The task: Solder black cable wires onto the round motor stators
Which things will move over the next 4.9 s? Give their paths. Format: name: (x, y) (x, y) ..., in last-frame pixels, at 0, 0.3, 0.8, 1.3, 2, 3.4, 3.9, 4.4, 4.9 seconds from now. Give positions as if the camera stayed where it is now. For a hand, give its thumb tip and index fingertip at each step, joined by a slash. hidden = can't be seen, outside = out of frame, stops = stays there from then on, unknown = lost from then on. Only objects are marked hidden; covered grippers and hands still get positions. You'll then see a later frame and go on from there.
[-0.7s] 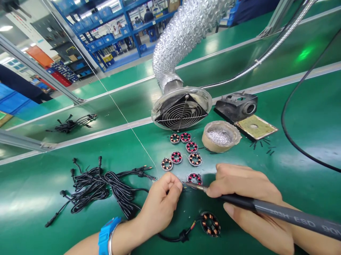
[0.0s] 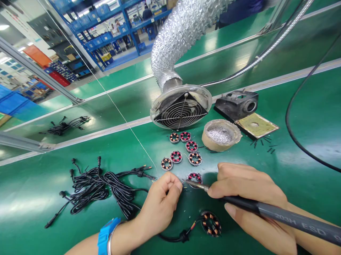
soldering iron: (261, 209) (255, 204) (211, 202) (212, 200) (257, 211) (263, 217) (253, 212) (213, 198) (212, 202)
right hand: (227, 198)/(211, 200) (219, 192)/(204, 182) (192, 185)/(181, 191) (192, 188)/(180, 185) (221, 196)/(202, 178) (232, 207)/(216, 203) (221, 192)/(204, 180) (194, 184)/(184, 183) (193, 182)/(183, 182)

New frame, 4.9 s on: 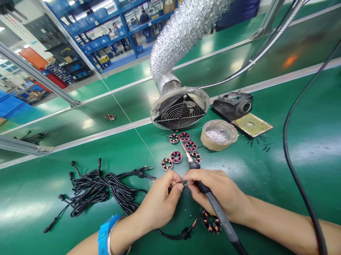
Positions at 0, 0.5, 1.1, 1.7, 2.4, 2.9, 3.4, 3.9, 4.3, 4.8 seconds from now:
soldering iron: (212, 199) (212, 200) (213, 199) (217, 188) (264, 220) (260, 218) (262, 223) (263, 223) (263, 224) (267, 226)
left hand: (182, 183)/(180, 189) (185, 185)/(180, 196) (192, 182)/(183, 196) (190, 180)/(179, 186) (185, 181)/(179, 186) (187, 181)/(177, 187) (189, 180)/(178, 188) stops
right hand: (193, 180)/(184, 181) (193, 184)/(183, 185) (194, 185)/(185, 185) (195, 181)/(186, 170) (232, 205)/(222, 202) (231, 201)/(217, 201) (230, 209)/(217, 204) (231, 210)/(216, 205) (230, 210)/(214, 205) (235, 210)/(219, 206)

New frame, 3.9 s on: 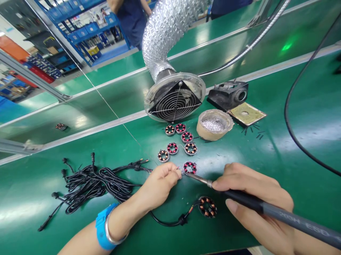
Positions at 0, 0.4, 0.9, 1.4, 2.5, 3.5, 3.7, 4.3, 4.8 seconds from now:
soldering iron: (258, 205) (258, 206) (262, 207) (262, 183) (211, 183) (201, 179) (198, 176) (172, 169) (152, 163)
red-wound round stator: (190, 169) (190, 169) (190, 169) (190, 169) (188, 171) hidden hidden hidden (132, 161)
bundled black cable: (117, 186) (120, 186) (122, 185) (114, 188) (123, 180) (102, 193) (95, 213) (87, 232) outside
left hand: (186, 170)/(174, 177) (187, 170)/(176, 178) (188, 170)/(176, 178) (189, 169)/(177, 178) (181, 175)/(175, 181) (171, 194)/(183, 184) (119, 182)/(134, 173) (109, 203)/(109, 199) (42, 175)/(40, 177)
right hand: (228, 195)/(213, 191) (226, 196)/(211, 191) (231, 195)/(216, 192) (229, 156)/(220, 147) (191, 171)/(184, 171) (190, 170)/(179, 169) (187, 172)/(178, 167) unknown

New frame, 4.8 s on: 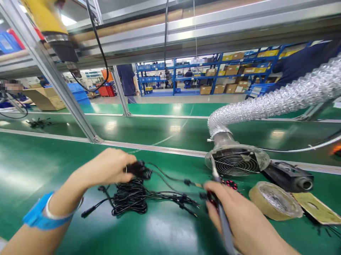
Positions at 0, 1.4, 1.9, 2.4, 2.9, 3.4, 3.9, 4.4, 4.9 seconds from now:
soldering iron: (221, 209) (216, 208) (252, 233) outside outside outside outside outside outside
red-wound round stator: (211, 198) (207, 139) stops
bundled black cable: (137, 170) (198, 133) stops
red-wound round stator: hidden hidden hidden outside (235, 250) (237, 254) outside (239, 253) (242, 254)
copper-wound round stator: hidden hidden (230, 226) (227, 223) (228, 216) stops
right hand: (211, 198)/(201, 186) (213, 223)/(212, 212) outside/(239, 228) outside/(232, 248) outside/(238, 245) outside/(241, 247) outside/(243, 251) outside/(245, 245) outside/(239, 241)

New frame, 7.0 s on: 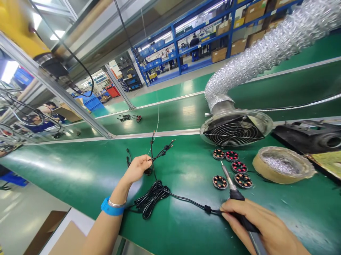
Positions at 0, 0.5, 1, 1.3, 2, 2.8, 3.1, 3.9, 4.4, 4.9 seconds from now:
soldering iron: (246, 216) (246, 219) (247, 221) (254, 225) (271, 222) (243, 214) (246, 215) (262, 213) (258, 214) (318, 228)
bundled black cable: (151, 199) (152, 200) (156, 198) (164, 207) (161, 197) (155, 204) (154, 205) (152, 204) (154, 204) (156, 204)
bundled black cable: (143, 170) (138, 169) (147, 176) (157, 193) (154, 191) stops
left hand: (154, 159)/(150, 166) (154, 154)/(157, 159) (168, 161)/(165, 166) (181, 181)/(179, 185) (228, 203)/(221, 223) (219, 204)/(216, 213) (219, 205)/(216, 213) (217, 197)/(212, 204) (219, 193)/(213, 200) (217, 197)/(212, 204)
right hand: (230, 210)/(222, 210) (231, 211)/(222, 211) (233, 211)/(224, 213) (236, 210)/(228, 214) (243, 210)/(239, 200) (234, 211)/(220, 208) (230, 206)/(219, 200) (236, 195)/(228, 192) (232, 192)/(229, 189) (271, 211)/(253, 196)

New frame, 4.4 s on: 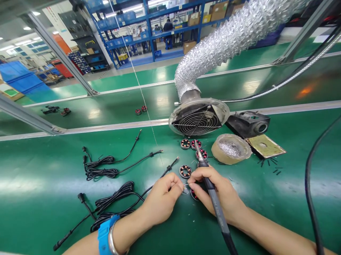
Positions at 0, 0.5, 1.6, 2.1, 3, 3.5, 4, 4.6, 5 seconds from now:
soldering iron: (214, 198) (257, 207) (250, 210) (256, 213) (214, 210) (260, 216) (257, 215) (263, 225) (261, 228)
bundled black cable: (108, 218) (112, 217) (113, 216) stops
left hand: (184, 183)/(178, 191) (181, 188)/(177, 195) (181, 188)/(179, 196) (183, 187)/(179, 196) (189, 188)/(182, 201) stops
right hand: (195, 180)/(192, 179) (225, 197)/(212, 185) (225, 200)/(213, 201) (229, 202)/(217, 200) (195, 192)/(185, 191) (228, 202)/(212, 188) (225, 206)/(214, 204) (230, 212)/(217, 207) (231, 213)/(215, 209)

